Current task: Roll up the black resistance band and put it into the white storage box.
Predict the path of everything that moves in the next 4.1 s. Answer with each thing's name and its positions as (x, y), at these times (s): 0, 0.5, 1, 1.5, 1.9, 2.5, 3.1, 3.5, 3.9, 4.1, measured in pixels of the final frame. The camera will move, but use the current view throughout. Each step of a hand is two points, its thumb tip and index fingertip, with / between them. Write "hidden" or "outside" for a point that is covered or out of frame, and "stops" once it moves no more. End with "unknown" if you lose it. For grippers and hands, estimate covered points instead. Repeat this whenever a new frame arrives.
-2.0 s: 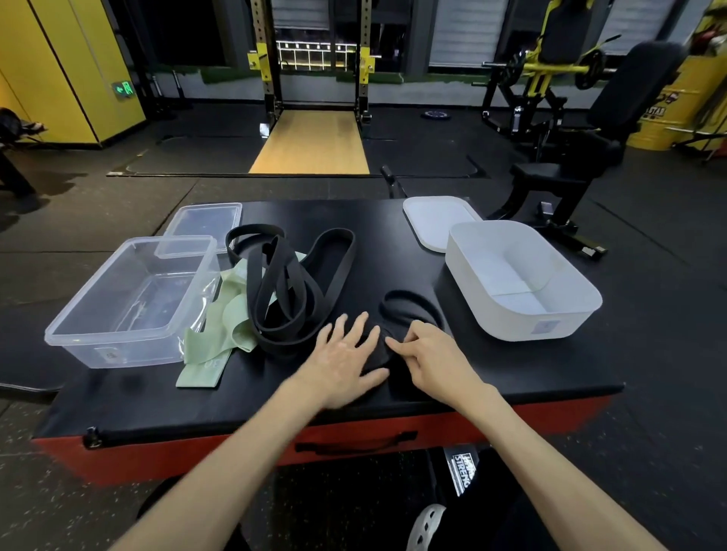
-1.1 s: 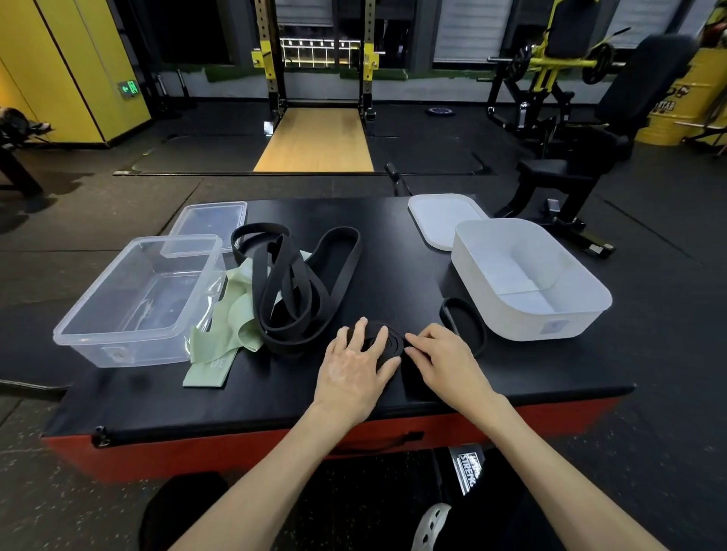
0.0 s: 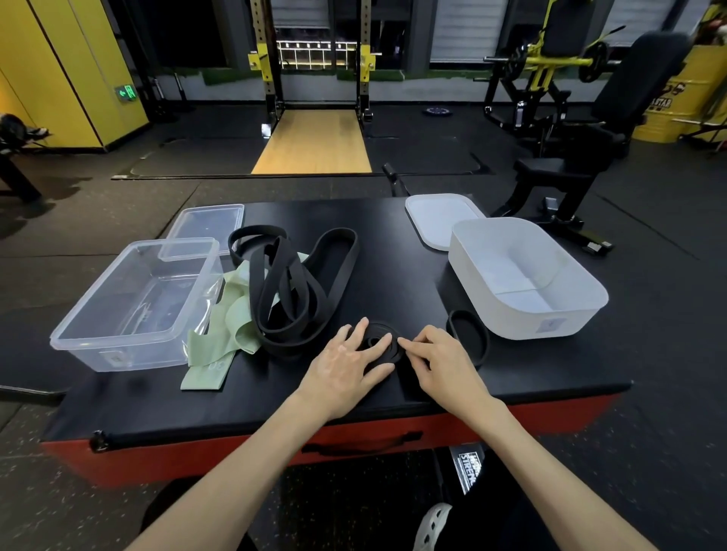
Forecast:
black resistance band: (384, 343) (385, 339) (387, 345) (389, 342) (387, 337) (388, 348) (393, 343) (397, 339) (397, 349) (401, 350)
left hand: (392, 363)/(391, 327) (399, 353)/(384, 320) (382, 370)/(399, 334) (397, 361)/(398, 324) (406, 354)/(389, 320) (385, 369)/(397, 330) (405, 362)/(394, 320) (412, 359)/(389, 319) (399, 367)/(403, 325) (405, 363)/(401, 322)
right hand: (408, 351)/(397, 341) (411, 357)/(404, 341) (411, 359)/(401, 343) (411, 346)/(403, 332) (420, 345)/(419, 347) (419, 353)/(418, 353) (422, 345)/(413, 332) (428, 370)/(415, 344) (428, 358)/(413, 337) (431, 345)/(417, 334)

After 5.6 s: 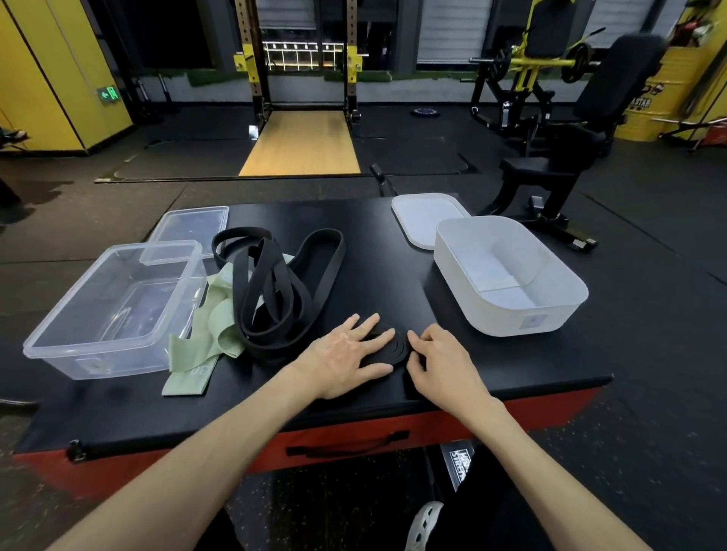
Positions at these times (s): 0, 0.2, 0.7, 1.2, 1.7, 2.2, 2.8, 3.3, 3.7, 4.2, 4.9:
black resistance band: (390, 348) (390, 343) (391, 341) (387, 347) (390, 343) (388, 341) (378, 337) (385, 345) (385, 339) (415, 321) (511, 259)
left hand: (391, 366)/(394, 326) (398, 358)/(389, 319) (406, 356)/(385, 320) (377, 371)/(392, 331) (392, 366)/(390, 326) (399, 359)/(385, 319) (391, 359)/(374, 324) (403, 360)/(369, 318) (374, 328)/(365, 303) (372, 311)/(368, 308) (429, 306)/(416, 281)
right hand: (415, 353)/(411, 336) (418, 348)/(420, 353) (420, 367)/(414, 358) (422, 358)/(410, 347) (421, 352)/(415, 354) (411, 342)/(417, 360) (380, 326)/(401, 327) (397, 329)/(406, 319) (387, 339)/(407, 322) (411, 313)/(432, 296) (512, 250)/(527, 240)

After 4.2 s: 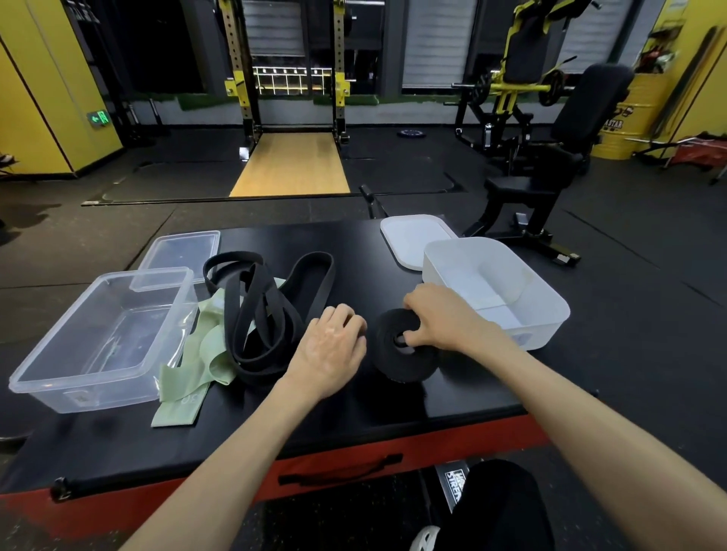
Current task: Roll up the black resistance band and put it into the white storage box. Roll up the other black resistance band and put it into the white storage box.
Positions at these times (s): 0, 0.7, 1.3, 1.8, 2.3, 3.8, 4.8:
black resistance band: (404, 344) (495, 280) (464, 293) (459, 288) stops
left hand: (362, 335)/(358, 332) (418, 328)/(405, 303) (409, 326)/(397, 299) (409, 326)/(399, 298) (410, 326)/(399, 298) (375, 297)/(372, 290) (224, 322)/(242, 318)
right hand: (401, 336)/(420, 319) (496, 271)/(510, 261) (460, 289)/(466, 279) (456, 280)/(461, 274) (456, 275)/(457, 272) (406, 279)/(405, 261) (270, 354)/(267, 351)

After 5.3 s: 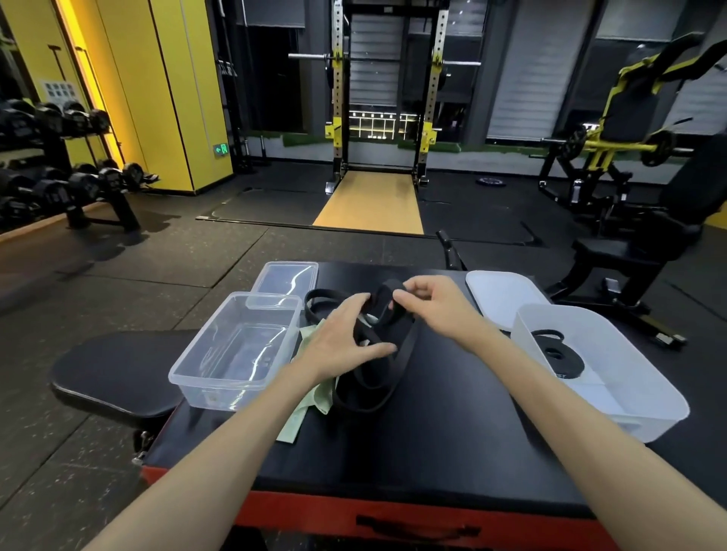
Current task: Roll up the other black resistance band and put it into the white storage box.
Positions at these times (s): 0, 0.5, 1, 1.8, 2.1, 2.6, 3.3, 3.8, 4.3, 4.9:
black resistance band: (375, 337) (387, 325) (408, 316) (430, 305) (438, 299) (434, 307) (442, 318) (440, 322) (438, 326) (430, 334)
left hand: (392, 344)/(368, 292) (422, 278)/(418, 276) (431, 263)/(445, 279) (458, 271)/(467, 280) (462, 246)/(478, 262) (454, 244)/(478, 257) (466, 256)/(483, 274) (465, 245)/(478, 270) (457, 264)/(469, 290) (459, 265)/(473, 289)
right hand: (394, 294)/(392, 306) (421, 220)/(419, 235) (437, 238)/(430, 248) (465, 205)/(451, 219) (478, 181)/(466, 188) (472, 227)/(466, 194) (480, 234)/(476, 208) (461, 236)/(453, 233) (466, 226)/(456, 223) (465, 213)/(451, 220)

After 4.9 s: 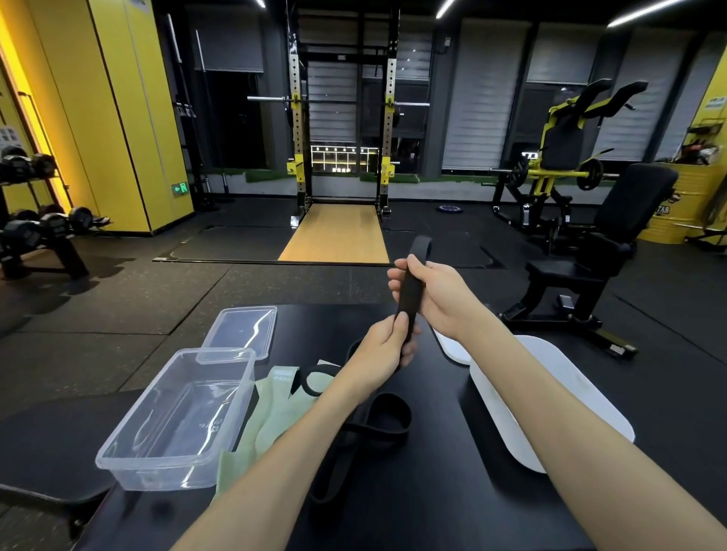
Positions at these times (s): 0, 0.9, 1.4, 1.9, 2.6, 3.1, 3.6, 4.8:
black resistance band: (386, 381) (390, 380) (381, 385) (394, 382) (383, 345) (386, 403) (391, 380) (387, 380)
left hand: (405, 313)/(421, 335) (407, 304)/(420, 325) (383, 318)/(396, 347) (409, 318)/(406, 345) (387, 280)/(402, 293) (402, 350)/(400, 360) (405, 364)/(408, 382) (393, 368)/(401, 377)
right hand: (407, 260)/(395, 267) (400, 288)/(388, 299) (392, 265)/(381, 274) (393, 303)/(384, 310) (382, 216)/(375, 208) (380, 328)/(375, 331) (385, 296)/(386, 285) (373, 347)/(372, 348)

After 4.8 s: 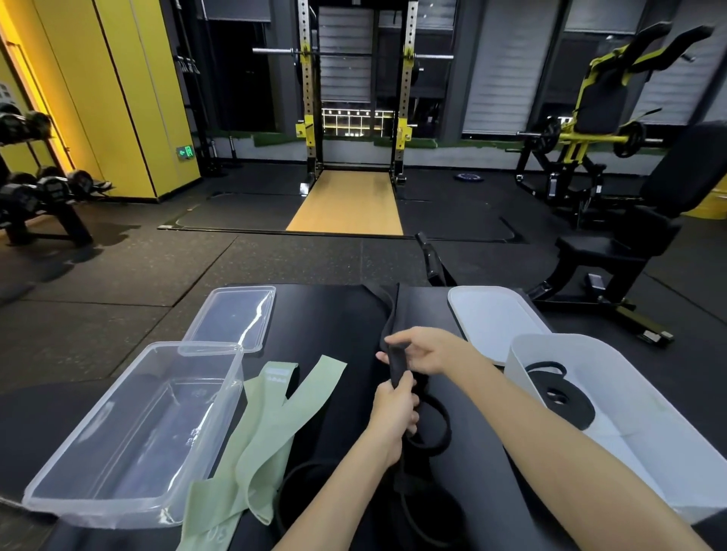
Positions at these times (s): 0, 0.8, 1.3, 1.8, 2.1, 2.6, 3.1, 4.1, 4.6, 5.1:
black resistance band: (402, 386) (425, 407) (442, 395) (436, 401) (436, 389) (436, 416) (451, 449) (435, 438) (413, 338) (401, 423)
left hand: (411, 374)/(420, 385) (421, 377)/(441, 402) (460, 396)/(472, 413) (469, 405)/(470, 411) (460, 385)/(460, 405) (457, 390)/(470, 419) (456, 391)/(469, 415) (468, 436)/(477, 455) (421, 325)/(439, 352) (406, 375)/(414, 395)
right hand: (386, 343)/(385, 344) (404, 361)/(411, 357) (420, 334)/(399, 341) (427, 340)/(409, 345) (431, 313)/(407, 325) (432, 338)/(417, 346) (431, 383)/(435, 402) (441, 374)/(423, 375) (415, 199)/(403, 178) (397, 365)/(408, 375)

